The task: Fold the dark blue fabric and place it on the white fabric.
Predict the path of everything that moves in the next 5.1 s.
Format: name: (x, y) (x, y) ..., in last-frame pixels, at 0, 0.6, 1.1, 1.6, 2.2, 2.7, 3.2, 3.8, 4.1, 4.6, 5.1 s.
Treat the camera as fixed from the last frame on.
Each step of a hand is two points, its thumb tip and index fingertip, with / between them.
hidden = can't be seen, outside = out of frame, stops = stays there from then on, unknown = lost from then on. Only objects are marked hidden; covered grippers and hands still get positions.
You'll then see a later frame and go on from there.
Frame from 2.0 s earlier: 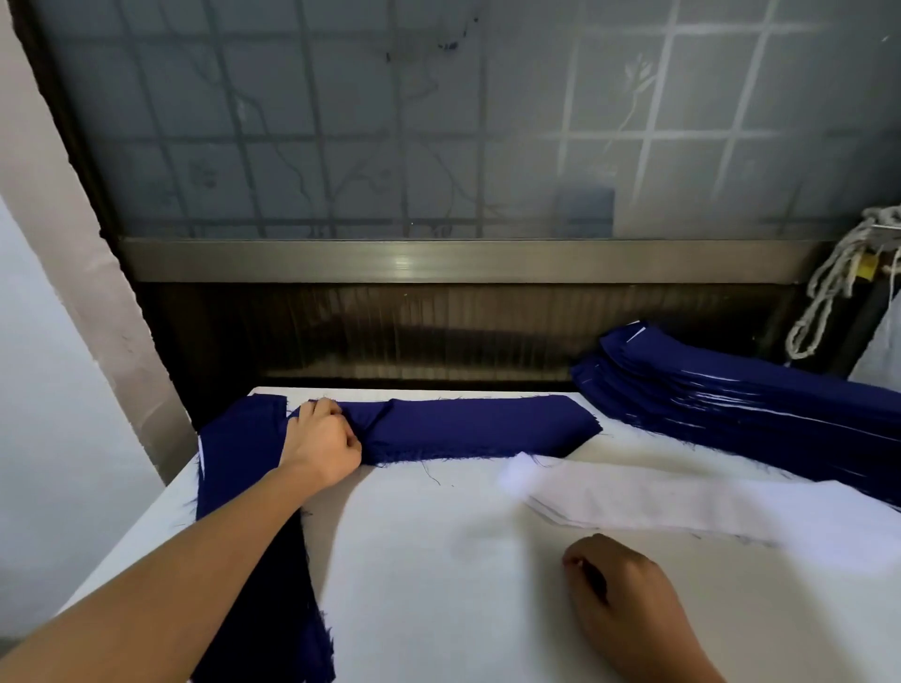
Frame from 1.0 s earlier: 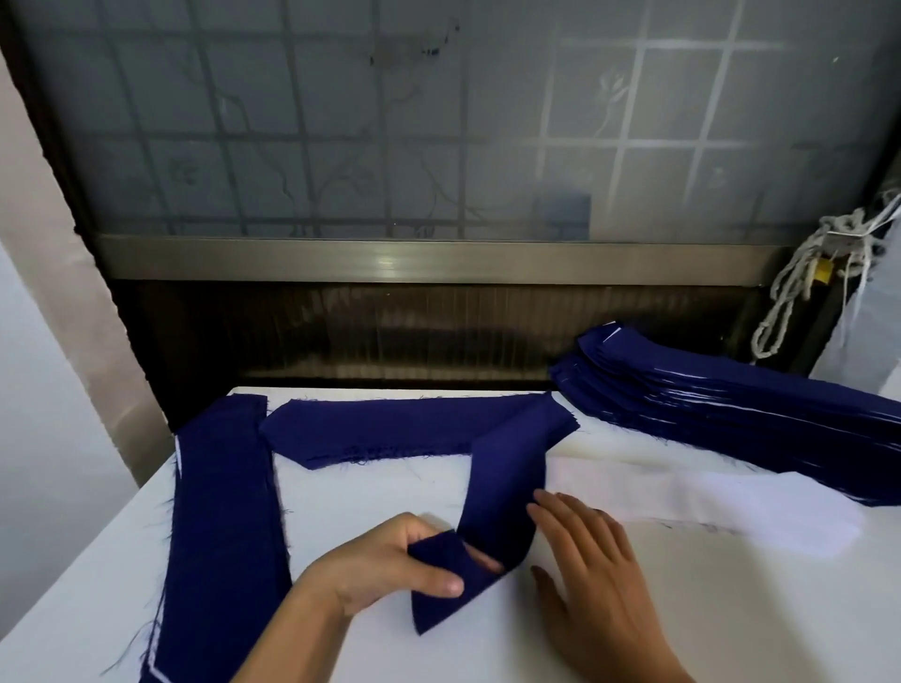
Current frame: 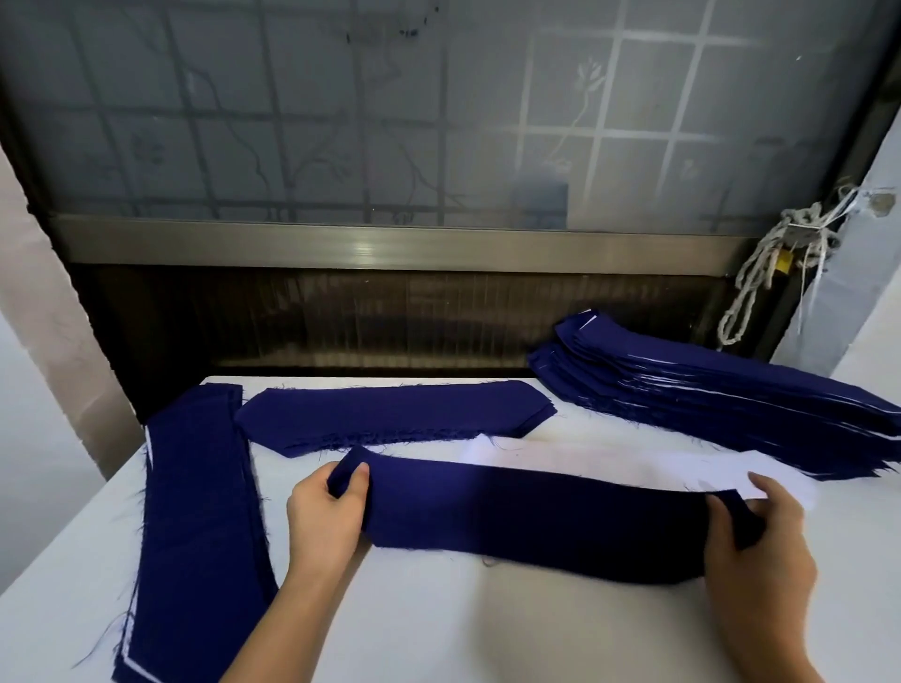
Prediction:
dark blue fabric strip: (542, 518) (534, 545) (536, 580) stops
white fabric strip: (648, 468) (648, 468) (635, 472) (632, 470) (571, 477) (547, 494) (517, 509) (541, 528) (542, 550) stops
left hand: (359, 468)/(366, 484) (373, 496)/(367, 468) (402, 498)/(399, 504) (403, 494)/(402, 503) (397, 469)/(395, 522) (408, 468)/(379, 524) (377, 463)/(373, 495) (360, 472)/(363, 496) (363, 489)/(361, 521) (371, 481)/(363, 494) (363, 490)/(360, 479)
right hand: (713, 503)/(743, 476) (702, 540)/(692, 502) (543, 456)/(539, 458) (564, 471)/(554, 467) (477, 490)/(469, 493) (492, 514)/(467, 462) (607, 546)/(596, 529) (723, 523)/(745, 500) (721, 553)/(717, 534) (728, 560)/(726, 541) (728, 556)/(729, 524)

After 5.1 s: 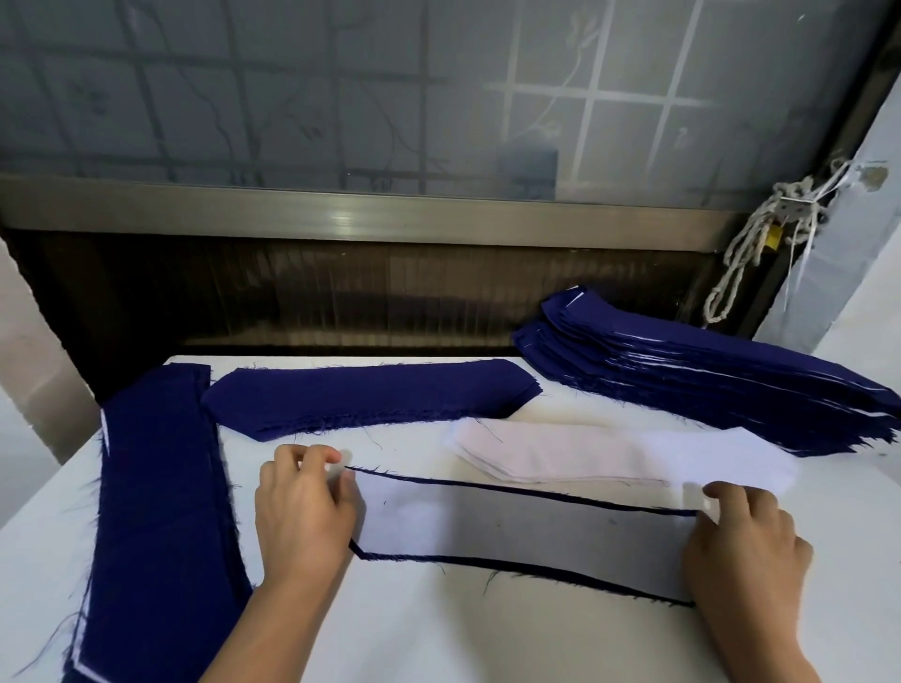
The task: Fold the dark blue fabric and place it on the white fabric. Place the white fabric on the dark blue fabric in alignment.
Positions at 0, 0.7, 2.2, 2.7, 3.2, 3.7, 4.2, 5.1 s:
white fabric strip: (622, 455) (630, 459) (534, 476) (526, 483) (533, 525) stops
dark blue fabric strip: (373, 396) (373, 396) (373, 396) (373, 396) (373, 396) (373, 396) (373, 396) (398, 393)
left hand: (341, 475)/(337, 463) (358, 475)/(363, 483) (360, 446)/(361, 475) (346, 440)/(347, 459) (356, 467)/(351, 490) (341, 479)/(346, 487) (326, 480)/(327, 468) (313, 408)/(312, 420)
right hand: (714, 535)/(715, 503) (532, 442)/(530, 438) (493, 492)/(462, 447) (685, 512)/(678, 470) (706, 515)/(698, 499) (712, 527)/(703, 507) (721, 545)/(710, 510) (705, 545)/(701, 529)

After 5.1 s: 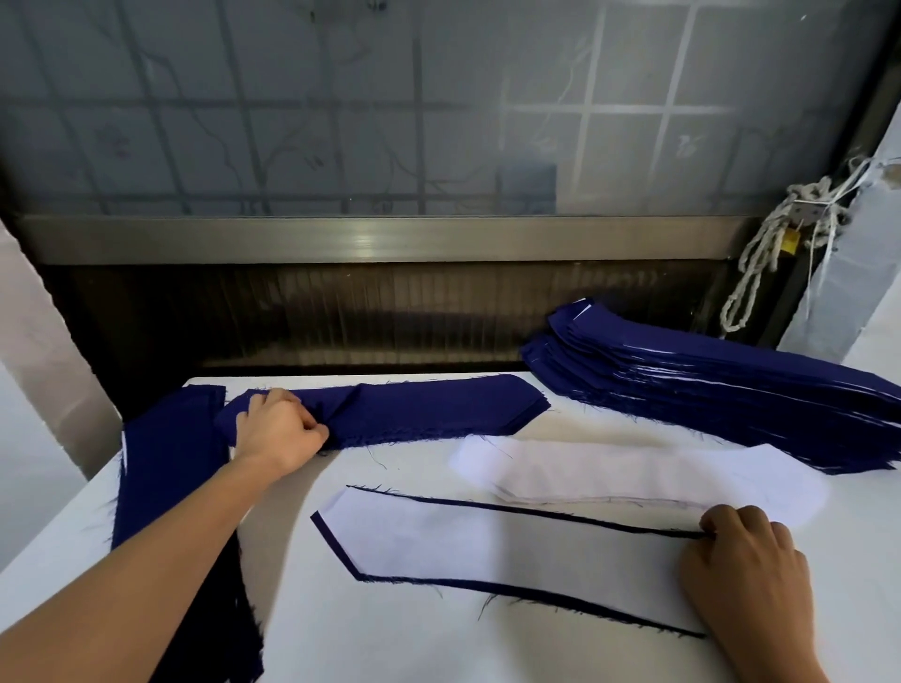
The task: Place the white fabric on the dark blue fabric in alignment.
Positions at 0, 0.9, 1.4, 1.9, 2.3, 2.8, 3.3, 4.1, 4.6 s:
dark blue fabric strip: (401, 411) (405, 408) (406, 419) (433, 495) (485, 515) (514, 511) (532, 555) stops
left hand: (319, 426)/(317, 438) (310, 424)/(309, 444) (345, 462)/(375, 455) (321, 473)/(349, 474) (333, 456)/(365, 450) (328, 449)/(334, 455) (353, 486)/(346, 504) (347, 484)/(339, 496) (360, 488)/(337, 480)
right hand: (720, 570)/(715, 553) (711, 558)/(711, 538) (610, 523)/(613, 485) (524, 509)/(496, 474) (627, 516)/(618, 516) (722, 526)/(723, 501) (726, 542)/(738, 504) (760, 559)/(753, 525) (707, 548)/(739, 558)

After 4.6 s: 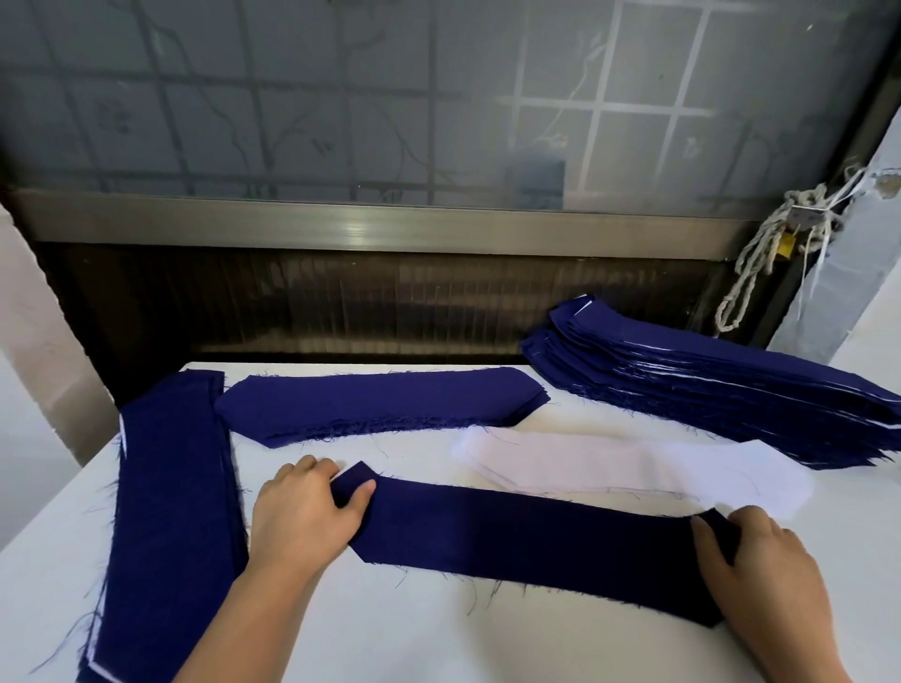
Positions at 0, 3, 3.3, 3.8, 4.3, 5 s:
dark blue fabric strip: (535, 539) (212, 553) stops
dark blue fabric strip: (383, 403) (383, 403) (376, 398) (394, 399) (407, 399) (407, 400)
left hand: (367, 475)/(342, 467) (270, 398)/(259, 389) (267, 403)/(264, 410) (306, 438)/(314, 443) (314, 403)/(301, 374) (302, 407)/(302, 404)
right hand: (703, 536)/(733, 546) (368, 622)/(311, 616) (518, 552)/(501, 526) (540, 554)/(530, 534) (545, 562)/(538, 545) (542, 537)/(536, 539)

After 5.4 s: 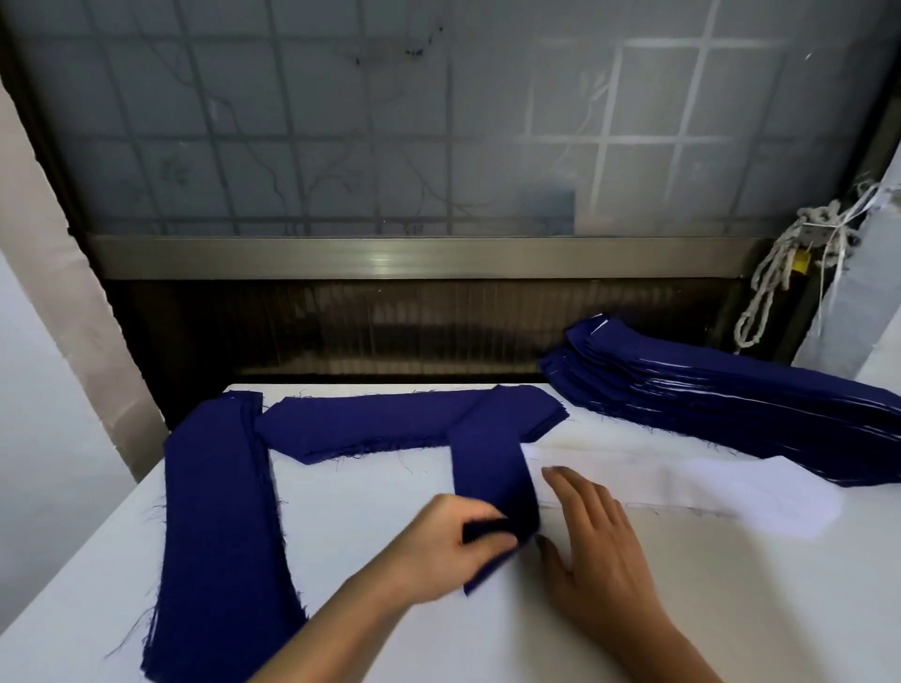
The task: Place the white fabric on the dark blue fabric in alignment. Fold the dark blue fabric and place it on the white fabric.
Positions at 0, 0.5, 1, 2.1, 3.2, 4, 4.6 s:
dark blue fabric strip: (493, 472) (505, 520) (503, 496) (543, 547) (528, 523) stops
left hand: (516, 536)/(513, 538) (397, 469)/(407, 476) (351, 459)/(354, 456) (363, 492)/(365, 494) (404, 506)/(402, 518) stops
right hand: (547, 556)/(544, 479) (561, 521)/(555, 520) (682, 506)/(682, 510) (745, 540)/(734, 529) (560, 473)/(556, 469) (561, 466)/(557, 474) (572, 461)/(565, 464)

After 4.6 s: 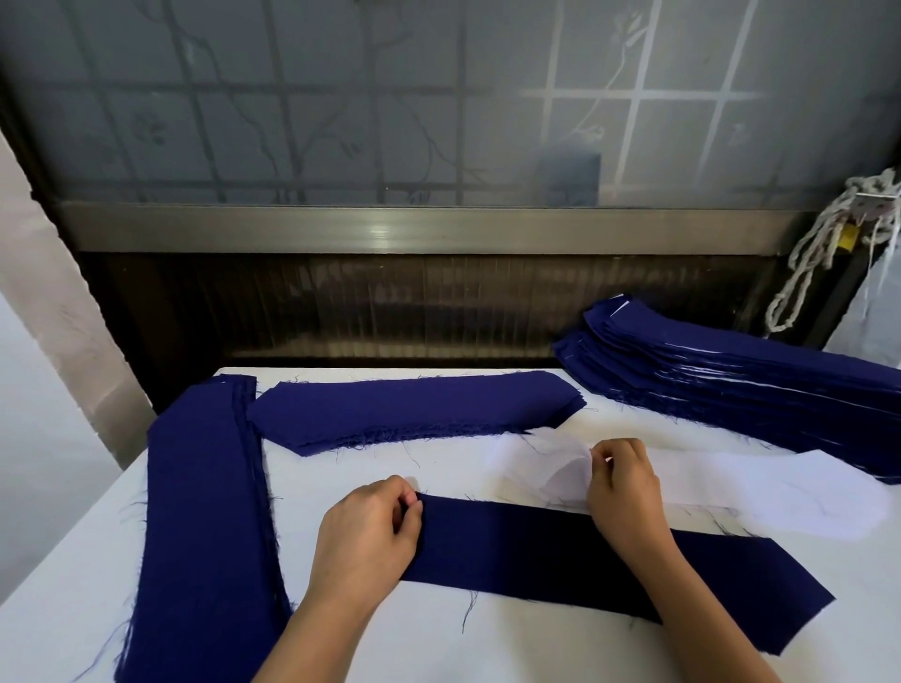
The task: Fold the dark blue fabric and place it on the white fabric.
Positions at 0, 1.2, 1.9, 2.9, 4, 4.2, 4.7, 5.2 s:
white fabric strip: (690, 480) (624, 481) (608, 494) (563, 474) (572, 557) (572, 561) (570, 558) (571, 566)
left hand: (414, 500)/(412, 514) (401, 462)/(437, 514) (417, 479)/(432, 484) (384, 460)/(389, 481) (370, 502)/(387, 496) (370, 507)/(385, 481) (381, 492)/(380, 482) (378, 504)/(383, 474)
right hand: (595, 456)/(587, 459) (492, 491)/(490, 492) (555, 513)/(530, 478) (720, 450)/(736, 458) (756, 568)/(760, 525) (770, 568)/(769, 528) (765, 571)/(764, 546) (762, 577)/(758, 543)

